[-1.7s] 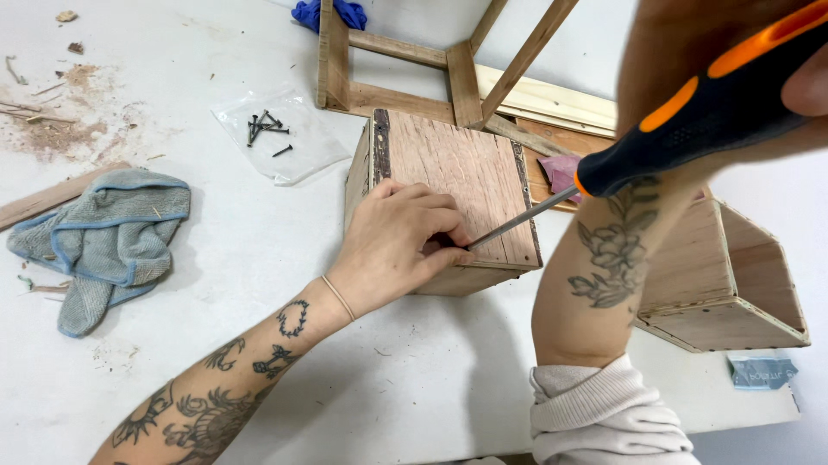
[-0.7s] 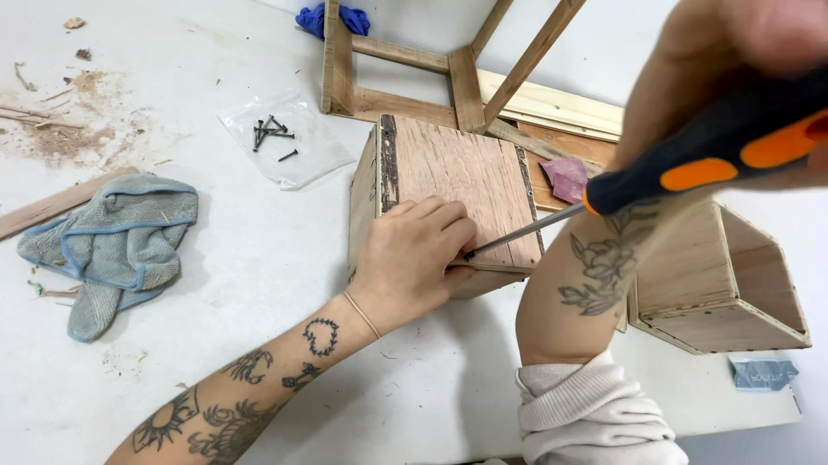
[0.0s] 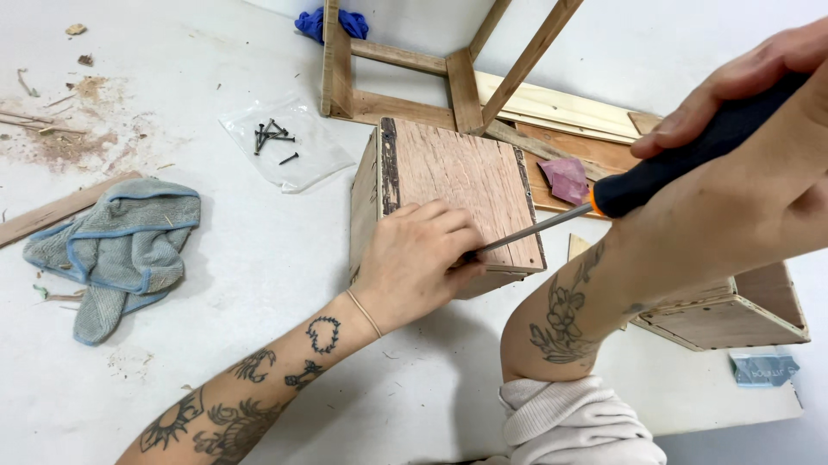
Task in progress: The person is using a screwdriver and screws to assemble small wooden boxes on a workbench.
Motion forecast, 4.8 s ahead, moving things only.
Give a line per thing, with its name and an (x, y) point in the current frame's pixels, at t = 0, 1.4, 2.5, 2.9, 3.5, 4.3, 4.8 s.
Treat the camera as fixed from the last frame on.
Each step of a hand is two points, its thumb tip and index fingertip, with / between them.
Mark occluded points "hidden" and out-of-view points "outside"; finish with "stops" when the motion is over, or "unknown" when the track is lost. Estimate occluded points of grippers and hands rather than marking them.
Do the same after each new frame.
black and orange screwdriver: (621, 194) (569, 171) (608, 222) (636, 223) (484, 137) (504, 83) (459, 162)
left hand: (486, 258)/(471, 253) (453, 270)/(468, 251) (440, 273)/(456, 254) (475, 264)/(461, 256) (440, 243)/(442, 245) (489, 261)/(451, 252) (480, 260)/(464, 256)
right hand: outside/(822, 183) outside/(612, 51) (813, 219)/(802, 236) outside outside/(765, 182) (549, 168)/(542, 168) (545, 172)/(541, 170)

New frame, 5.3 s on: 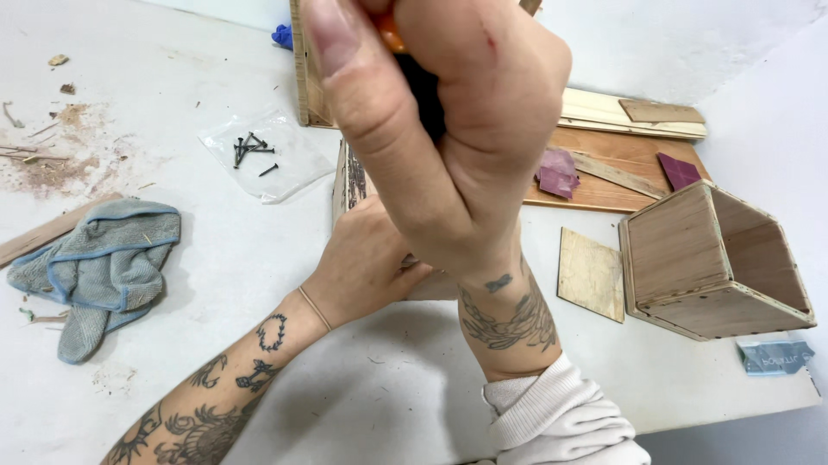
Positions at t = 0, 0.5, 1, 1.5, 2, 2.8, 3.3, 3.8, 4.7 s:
black and orange screwdriver: (424, 103) (447, 124) (416, 99) (508, 109) (435, 101) (517, 166) (679, 369) (653, 372) (642, 331)
plywood box with dark-edged panel: (360, 187) (360, 187) (360, 187) (360, 187) (360, 187) (428, 216) (422, 322) (401, 298) (391, 291)
black screw: hidden hidden hidden hidden (432, 258) (443, 265) (506, 352) (494, 310) (477, 280)
left hand: (446, 252)/(410, 252) (435, 248)/(402, 252) (435, 246)/(408, 251) (449, 271)/(433, 245) (422, 277)/(415, 252) (418, 167)/(427, 134) (401, 314)/(341, 307) (509, 263)/(482, 261) (484, 231)/(451, 242)
right hand: (532, 176)/(529, 174) (529, 191)/(528, 187) (520, 193)/(522, 188) (517, 187)/(519, 181) (517, 189)/(522, 182) (675, 18)/outside outside outside outside/(783, 360)

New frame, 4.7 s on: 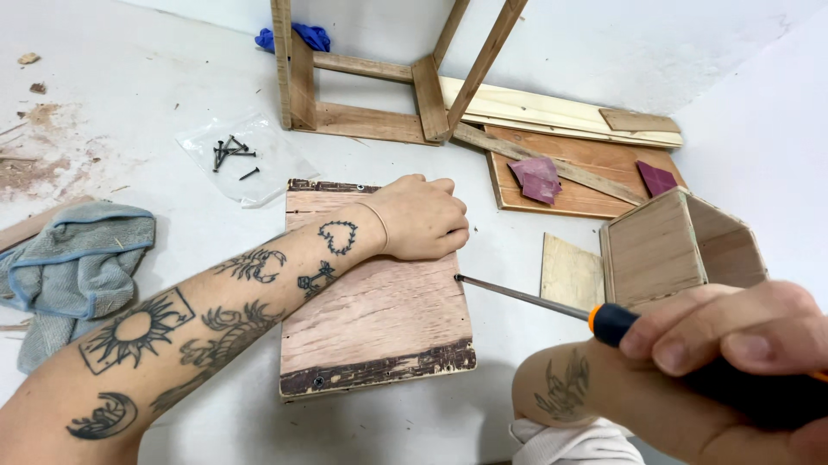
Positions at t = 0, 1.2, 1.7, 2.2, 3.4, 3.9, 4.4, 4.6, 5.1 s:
black and orange screwdriver: (615, 325) (621, 299) (610, 291) (597, 283) (571, 281) (575, 238) (556, 251) (571, 231) (585, 271)
black screw: (458, 278) (456, 277) (454, 277) (451, 276) (439, 276) (444, 275) (435, 272) (442, 275) (450, 275)
left hand: (468, 233)/(435, 244) (459, 188)/(430, 205) (460, 188)/(433, 207) (461, 187)/(433, 205) (464, 190)/(439, 208) (462, 188)/(437, 207) (462, 189)/(436, 209) (468, 229)/(472, 240) (460, 293)/(467, 277)
right hand: outside/(744, 351) outside/(782, 347) unknown

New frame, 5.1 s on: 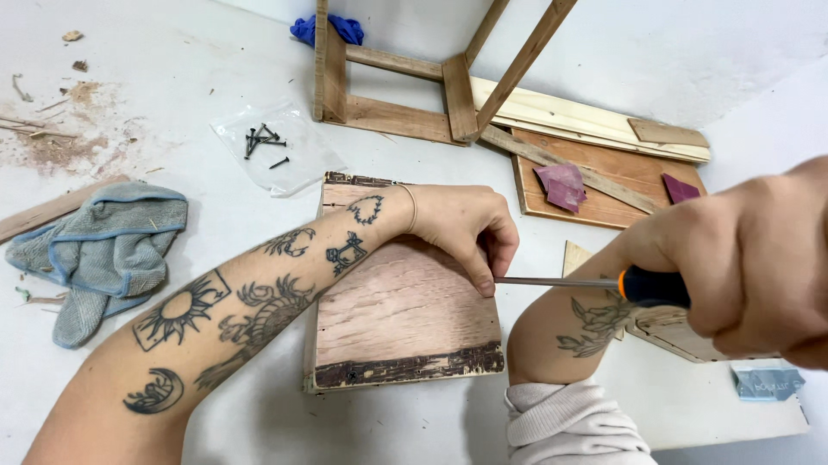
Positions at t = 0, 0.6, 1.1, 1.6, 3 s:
black and orange screwdriver: (639, 285) (627, 269) (607, 246) (618, 248) (616, 245)
right hand: (772, 286)/(798, 283) (700, 311)/(754, 287) (806, 170)/(731, 214) (719, 261)/(734, 218) (802, 230)/(762, 234)

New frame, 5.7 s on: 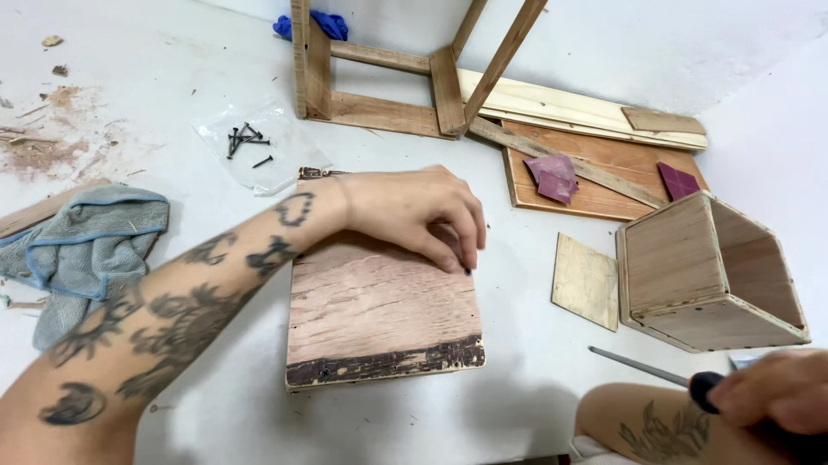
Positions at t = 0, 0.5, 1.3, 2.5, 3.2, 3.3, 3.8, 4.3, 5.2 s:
black and orange screwdriver: (701, 389) (561, 391) (545, 357) (555, 341) (587, 206) (619, 224) (571, 225) (550, 218) (547, 211)
plywood box with dark-edged panel: (384, 279) (382, 279) (436, 255) (437, 252) (427, 222) stops
black screw: (263, 161) (263, 161) (264, 160) (368, 146) (315, 163) (316, 141) (336, 94) (366, 132) (384, 161)
left hand: (460, 277)/(470, 271) (266, 420)/(272, 288) (252, 165)/(261, 169) (358, 146)/(363, 146) (300, 168)/(327, 149) (301, 139)/(332, 135) (338, 110)/(341, 74) (376, 148)/(368, 120) (389, 182)/(389, 146)
right hand: outside/(790, 415) (515, 381)/(535, 358) (504, 345)/(522, 307) (508, 325)/(534, 299) (540, 184)/(572, 193) (614, 156)/(622, 184) (629, 176)/(602, 192) (593, 169)/(574, 190) (573, 163)/(567, 179)

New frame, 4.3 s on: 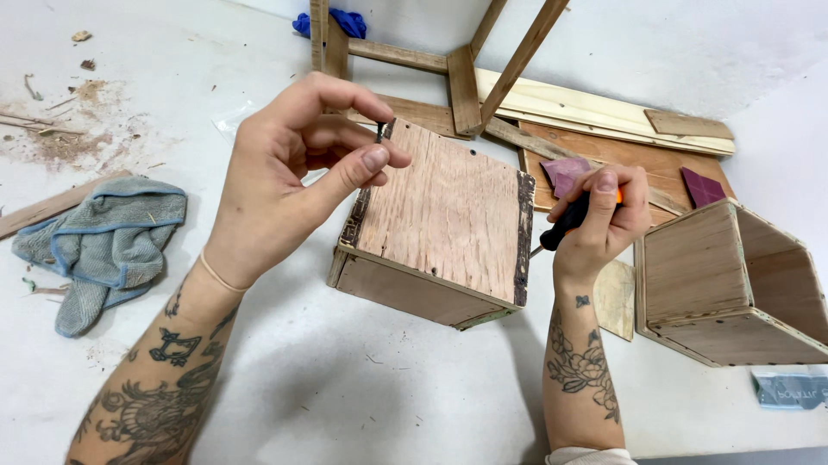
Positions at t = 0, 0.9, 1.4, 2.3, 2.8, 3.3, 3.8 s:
black screw: (379, 132) (397, 161) (401, 166) (407, 185) (409, 179) (444, 206) (451, 212)
left hand: (389, 148)/(382, 119) (401, 183)/(402, 146) (404, 184)/(407, 158) (411, 205)/(415, 182) (417, 194)/(416, 178) (451, 220)/(456, 205) (451, 218)/(457, 210)
right hand: (612, 174)/(591, 196) (591, 167)/(585, 184) (586, 169)/(581, 183) (571, 174)/(571, 186) stops

